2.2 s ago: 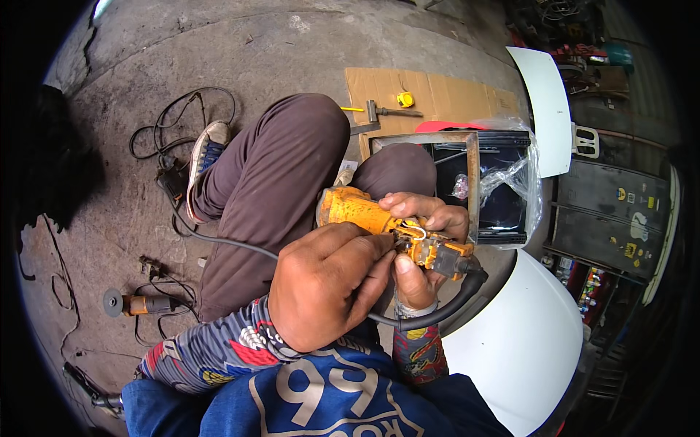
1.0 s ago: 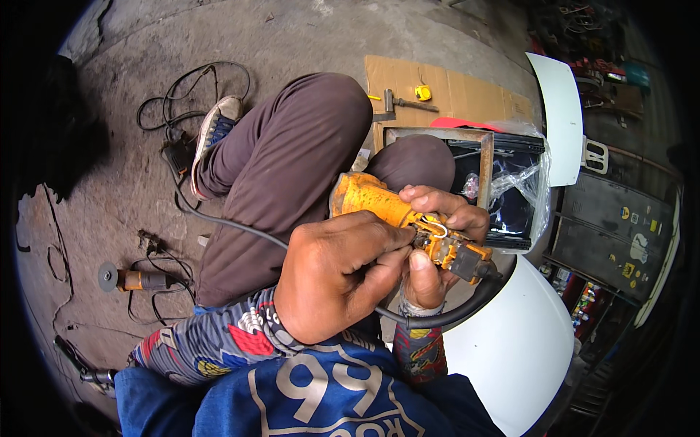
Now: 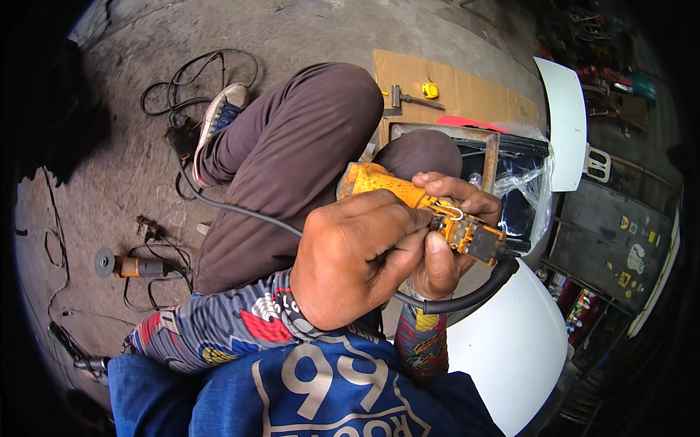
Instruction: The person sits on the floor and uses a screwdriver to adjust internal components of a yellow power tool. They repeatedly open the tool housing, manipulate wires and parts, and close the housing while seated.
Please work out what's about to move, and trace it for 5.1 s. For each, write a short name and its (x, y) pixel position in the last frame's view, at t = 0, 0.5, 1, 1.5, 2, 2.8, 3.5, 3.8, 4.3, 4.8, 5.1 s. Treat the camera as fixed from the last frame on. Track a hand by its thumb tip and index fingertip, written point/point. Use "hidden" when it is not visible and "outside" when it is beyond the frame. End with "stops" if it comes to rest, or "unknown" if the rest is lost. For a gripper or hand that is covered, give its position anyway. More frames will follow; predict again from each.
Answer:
left hand: (416, 238)/(416, 223) (413, 241)/(415, 227) (408, 240)/(419, 226) (416, 246)/(420, 223) (416, 254)/(414, 238) (415, 262)/(412, 246) (413, 247)/(420, 224) (417, 233)/(422, 214) (420, 238)/(418, 223) (338, 204)/(342, 190) (381, 231)/(384, 210)
right hand: (432, 235)/(469, 200) (430, 237)/(471, 202) (429, 242)/(471, 203) (433, 237)/(471, 199) (430, 239)/(472, 205) (424, 244)/(468, 215) (430, 236)/(469, 200) (440, 225)/(472, 191) stops

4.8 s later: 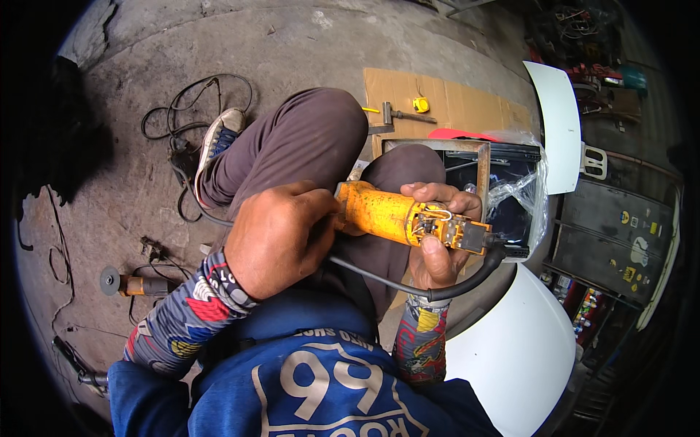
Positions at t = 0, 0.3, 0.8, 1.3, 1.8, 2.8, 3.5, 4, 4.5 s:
yellow angle grinder with open housing and black cord: (407, 220) (406, 219) (410, 223) (399, 231) (387, 244) (404, 232) (396, 229) stops
left hand: (329, 223)/(332, 211) (368, 247)/(370, 228) (395, 241)/(393, 243) (392, 253)/(383, 261) (379, 272)/(368, 275) (370, 260)/(392, 241) (372, 288)/(383, 262) (384, 267)/(385, 244) (385, 265)/(384, 254)
right hand: (425, 240)/(454, 199) (417, 238)/(451, 203) (410, 249)/(447, 210) (398, 267)/(441, 231) (378, 276)/(427, 249) (399, 265)/(443, 227) (386, 271)/(433, 237) (403, 265)/(441, 229) (401, 271)/(439, 233)

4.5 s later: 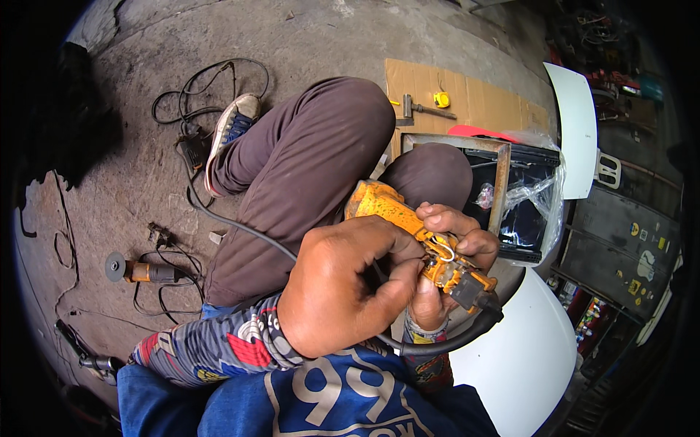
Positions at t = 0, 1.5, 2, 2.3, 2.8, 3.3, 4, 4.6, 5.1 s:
yellow angle grinder with open housing and black cord: (418, 237) (410, 240) (414, 241) (414, 243) (412, 245) stops
left hand: (409, 272)/(408, 260) (408, 272)/(393, 268) (411, 281)/(402, 284) (411, 280)/(402, 281) (407, 282)/(393, 284) (404, 287)/(390, 289) (398, 286)/(388, 289) (406, 281)/(398, 285) (399, 276)/(391, 281)
right hand: (425, 279)/(466, 241) (423, 314)/(459, 249) (417, 310)/(462, 252) (411, 306)/(465, 253) (411, 317)/(461, 252) (398, 312)/(451, 261) (389, 300)/(446, 267) (398, 295)/(450, 264) (396, 298)/(452, 266)

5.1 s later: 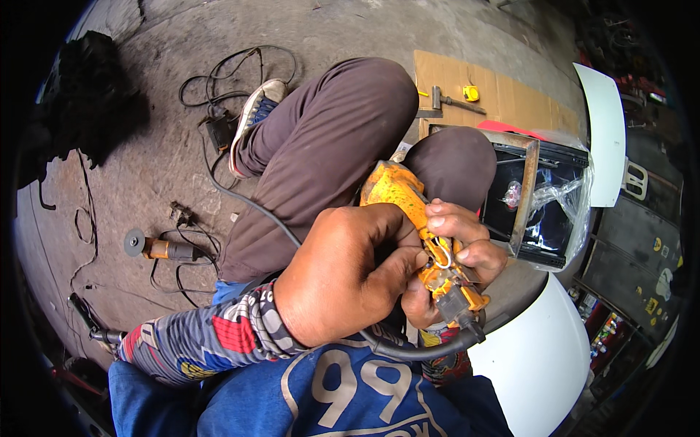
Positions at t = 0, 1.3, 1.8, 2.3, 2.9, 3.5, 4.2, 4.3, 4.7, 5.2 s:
yellow angle grinder with open housing and black cord: (423, 226) (432, 226) (433, 225) (439, 233) (459, 220) (466, 216) (465, 217) (466, 218) (476, 222) (475, 208)
left hand: (413, 257)/(404, 263) (419, 263)/(407, 258) (419, 259)/(423, 243) (429, 248)/(422, 249) (436, 232)/(435, 223) (453, 234)/(450, 224) (454, 240)/(454, 234) (454, 239)/(457, 232) (271, 98)/(280, 107) (202, 194)/(209, 200)
right hand: (408, 281)/(470, 249) (406, 276)/(472, 242) (419, 268)/(475, 241) (421, 268)/(478, 244) (447, 251)/(496, 218) (457, 245)/(508, 213) (458, 245)/(503, 221) (462, 244)/(506, 220) (516, 244)/(534, 205) (532, 228)/(544, 174)

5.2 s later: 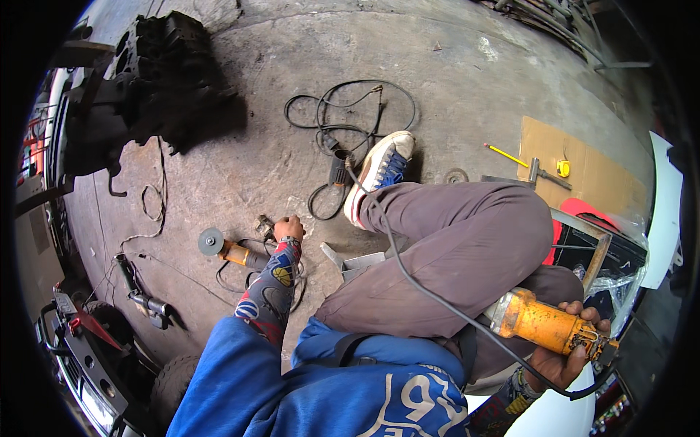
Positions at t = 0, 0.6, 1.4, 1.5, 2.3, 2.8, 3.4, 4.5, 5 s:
yellow angle grinder with open housing and black cord: (551, 327) (550, 327) (559, 328) (560, 329) (549, 344) (545, 345) (540, 351) (536, 353) (540, 349)
left hand: (293, 212)/(297, 219) (568, 289)/(579, 270) (551, 327)/(571, 316) (549, 326)/(569, 315) (538, 343)/(553, 333) (527, 349)/(545, 334) (525, 358)/(539, 342) (522, 361)/(538, 348) (526, 356)/(540, 343)
right hand: (581, 354)/(605, 314) (571, 345)/(592, 316) (560, 340)/(581, 319) (557, 342)/(582, 319) (531, 354)/(575, 341) (530, 358)/(573, 334) (525, 361)/(564, 336) (522, 364)/(562, 337) (526, 358)/(566, 336)

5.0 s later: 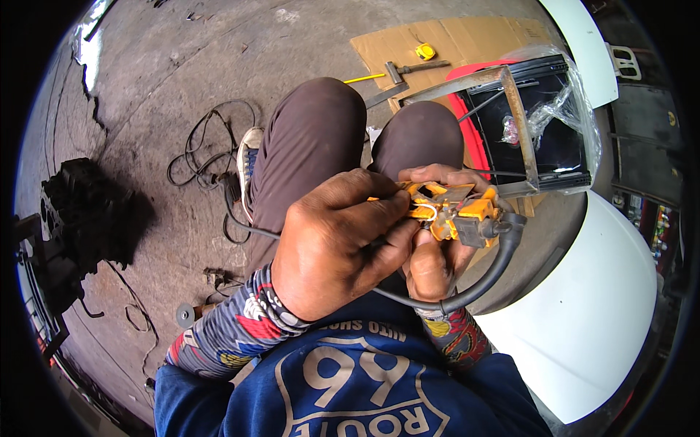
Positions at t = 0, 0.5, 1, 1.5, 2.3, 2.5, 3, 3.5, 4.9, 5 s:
yellow angle grinder with open housing and black cord: (422, 209) (424, 209) (428, 206) (428, 208) (422, 208) (419, 209) (420, 204) (438, 187) stops
left hand: (402, 228)/(404, 201) (407, 226)/(407, 201) (408, 222)/(409, 196) (407, 227)/(408, 199) (403, 222)/(404, 194) (401, 238)/(400, 191) (407, 230)/(397, 191) (357, 198)/(355, 191) (425, 199)/(413, 180) (428, 197)/(411, 176)
right hand: (417, 232)/(464, 173) (417, 230)/(465, 173) (423, 227)/(466, 168) (423, 229)/(467, 170) (426, 231)/(471, 157) (426, 236)/(465, 150) (409, 233)/(446, 144) (427, 204)/(481, 129) (408, 216)/(460, 141) (409, 214)/(460, 143)

